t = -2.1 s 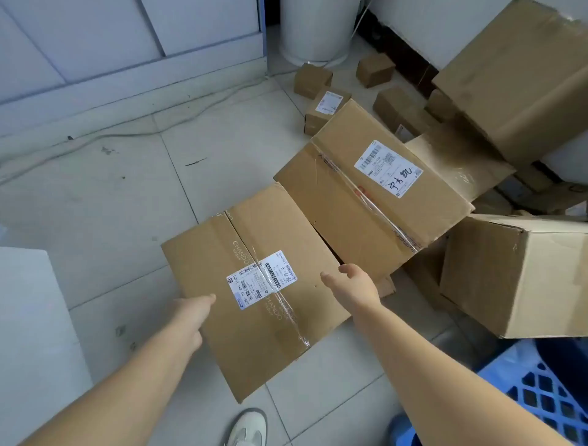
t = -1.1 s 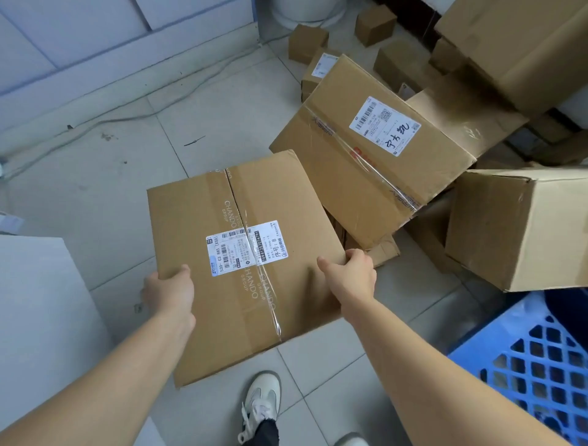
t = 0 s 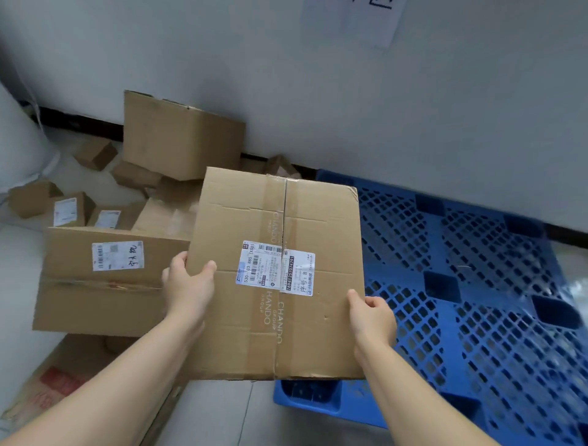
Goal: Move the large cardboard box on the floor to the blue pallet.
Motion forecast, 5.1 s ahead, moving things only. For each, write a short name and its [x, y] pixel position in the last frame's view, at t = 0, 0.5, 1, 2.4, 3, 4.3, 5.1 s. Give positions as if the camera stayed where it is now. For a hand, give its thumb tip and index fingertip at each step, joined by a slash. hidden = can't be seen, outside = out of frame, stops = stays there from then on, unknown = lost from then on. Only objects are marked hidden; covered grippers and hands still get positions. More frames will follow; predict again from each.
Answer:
CHANDO cardboard box with central shipping label: [276, 274] [372, 280] [384, 277] [372, 293] [361, 288] [353, 276] [357, 271]
left hand: [209, 259]/[187, 250] [343, 241]/[322, 219] [359, 249]/[354, 225] [352, 302]/[352, 269] [331, 288]/[310, 268] [313, 280]/[304, 269] [321, 275]/[317, 269]
right hand: [357, 289]/[357, 303] [423, 326]/[420, 338] [410, 326]/[413, 335] [367, 328]/[361, 333] [394, 314]/[411, 315] [397, 309]/[409, 300] [395, 291]/[409, 281]

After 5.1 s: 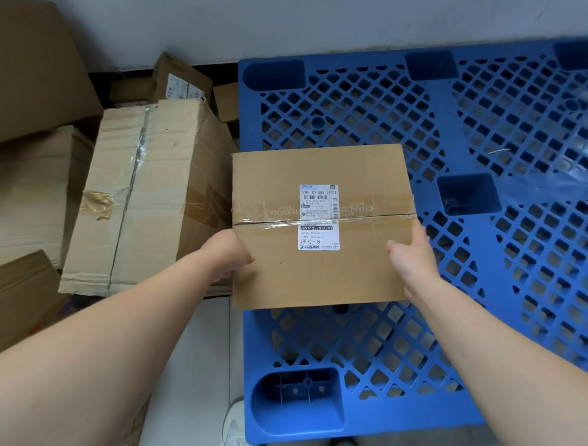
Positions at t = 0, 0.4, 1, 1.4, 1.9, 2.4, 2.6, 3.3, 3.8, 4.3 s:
cardboard box with red logo and handwritten label: [28, 294] [28, 294] [28, 294] [28, 294] [28, 294] [28, 294] [28, 294] [26, 295] outside outside
left hand: [256, 255]/[249, 245] [244, 223]/[222, 204] outside outside outside outside outside outside outside outside
right hand: [395, 243]/[417, 216] [374, 202]/[389, 186] [141, 170]/[180, 162] outside outside [57, 355]/[72, 337] [69, 355]/[74, 356] [32, 323]/[26, 332] outside outside

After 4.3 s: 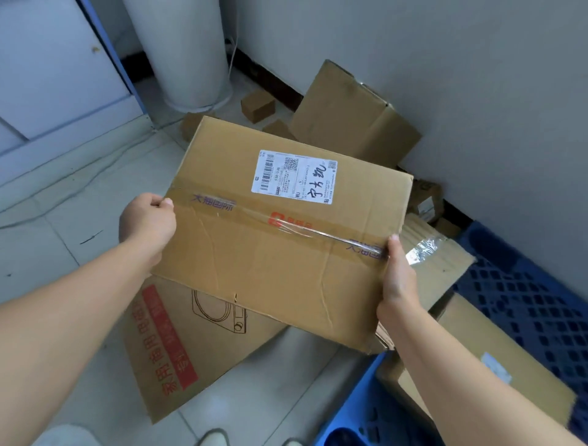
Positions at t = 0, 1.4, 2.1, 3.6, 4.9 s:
cardboard box with red logo and handwritten label: [283, 230] outside outside outside outside
left hand: [162, 196]/[163, 199] [397, 415]/[382, 438] [381, 441]/[366, 435] [421, 410]/[397, 395] [360, 272]/[341, 269]
right hand: [390, 228]/[371, 242] outside outside outside [458, 274]/[459, 276]

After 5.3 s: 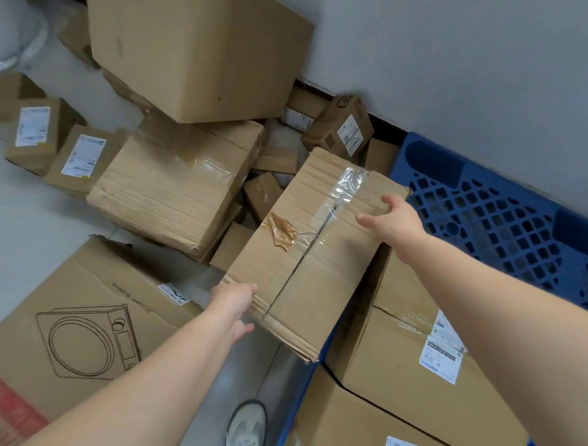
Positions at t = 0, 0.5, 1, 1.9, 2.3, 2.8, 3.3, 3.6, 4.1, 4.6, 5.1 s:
worn cardboard box with torn brown tape: [314, 248] [304, 228] [297, 234] [337, 188] [524, 192] outside outside outside outside outside outside
left hand: [256, 287]/[240, 286] [256, 273]/[217, 258] [250, 283]/[209, 264] [243, 179]/[231, 178] [399, 143]/[395, 136] outside outside outside outside outside outside
right hand: [357, 213]/[384, 193] [342, 209]/[384, 179] [332, 222]/[385, 163] [476, 172]/[492, 179] outside outside outside outside outside outside outside

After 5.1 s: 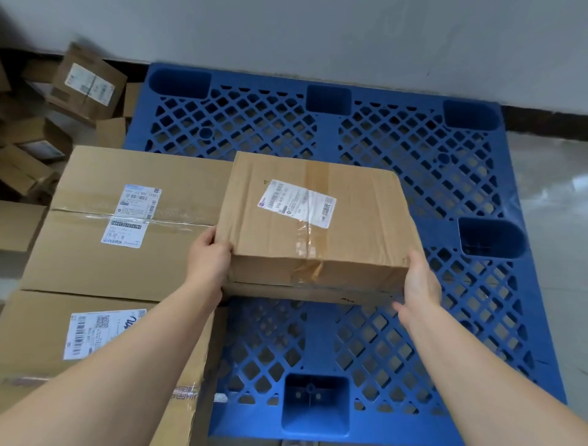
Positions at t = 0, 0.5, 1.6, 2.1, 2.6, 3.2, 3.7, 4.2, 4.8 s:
worn cardboard box with torn brown tape: [317, 225] [311, 241] [310, 236] [297, 233] stops
left hand: [228, 248]/[239, 228] [218, 271]/[225, 266] [211, 254]/[210, 239] [150, 204]/[148, 200] outside outside outside outside outside
right hand: [411, 251]/[416, 265] [390, 296]/[390, 288] [382, 264]/[405, 255] [339, 196]/[360, 190] outside/[54, 129] outside outside outside outside

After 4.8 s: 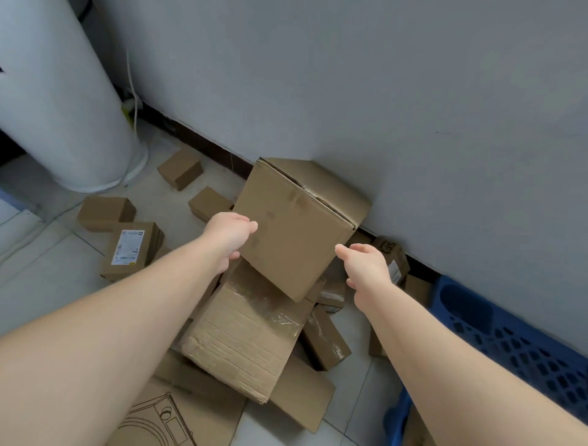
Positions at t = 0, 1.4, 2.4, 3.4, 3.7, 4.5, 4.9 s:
large plain cardboard box: [299, 223] [286, 264] [261, 320] outside outside outside outside
left hand: [250, 221]/[248, 218] [262, 252]/[230, 274] [221, 259]/[195, 244] outside outside outside outside
right hand: [339, 243]/[351, 242] [380, 299]/[374, 290] [349, 358]/[363, 378] outside unknown

